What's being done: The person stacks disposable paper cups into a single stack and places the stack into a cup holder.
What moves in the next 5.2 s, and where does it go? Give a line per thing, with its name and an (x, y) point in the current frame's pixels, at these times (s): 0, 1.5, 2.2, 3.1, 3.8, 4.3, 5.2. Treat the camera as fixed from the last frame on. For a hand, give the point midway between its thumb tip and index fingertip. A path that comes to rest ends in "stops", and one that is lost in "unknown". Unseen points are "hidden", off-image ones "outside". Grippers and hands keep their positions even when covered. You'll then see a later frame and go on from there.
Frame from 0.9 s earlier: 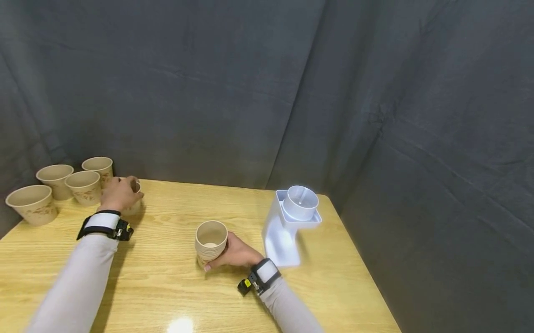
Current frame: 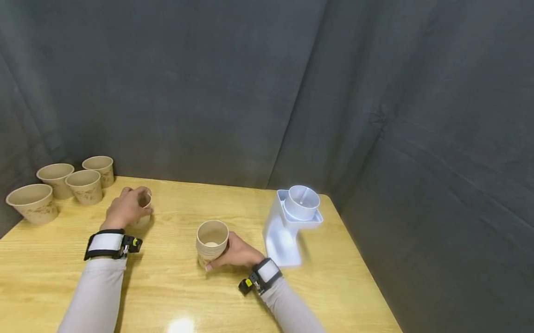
brown paper cup: (141, 206) (180, 206) (198, 210) (211, 225) (215, 235) (216, 236) (212, 233)
left hand: (150, 202) (188, 201) (207, 200) (221, 222) (225, 236) (227, 238) (153, 198)

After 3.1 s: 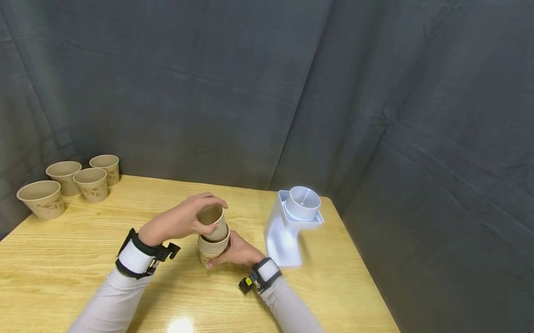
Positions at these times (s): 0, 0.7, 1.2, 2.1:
brown paper cup: (213, 223) (217, 234) (218, 234) (214, 232)
left hand: (223, 220) (227, 234) (228, 236) (157, 196)

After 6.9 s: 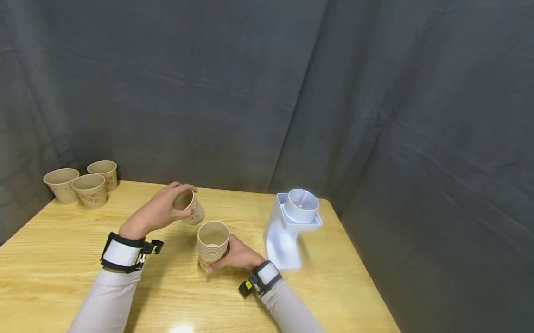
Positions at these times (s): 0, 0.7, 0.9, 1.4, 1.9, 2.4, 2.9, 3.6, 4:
brown paper cup: (189, 207) (202, 206) (204, 212) (208, 220) (212, 225) (213, 227) (218, 236) (213, 234) (213, 234)
left hand: (194, 201) (209, 202) (212, 207) (215, 213) (221, 219) (225, 224) (230, 239) (212, 229) (175, 211)

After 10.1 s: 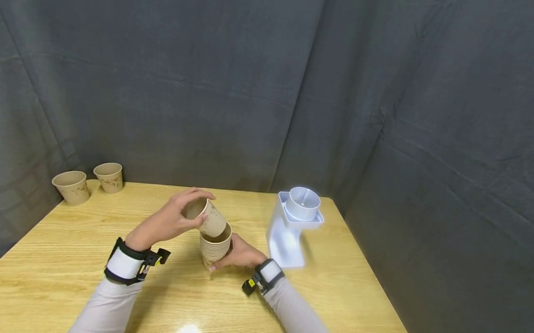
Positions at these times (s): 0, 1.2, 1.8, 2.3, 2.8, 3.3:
brown paper cup: (207, 217) (215, 225) (220, 234) (217, 233) stops
left hand: (212, 209) (228, 225) (233, 236) (229, 231) (191, 234) (136, 201)

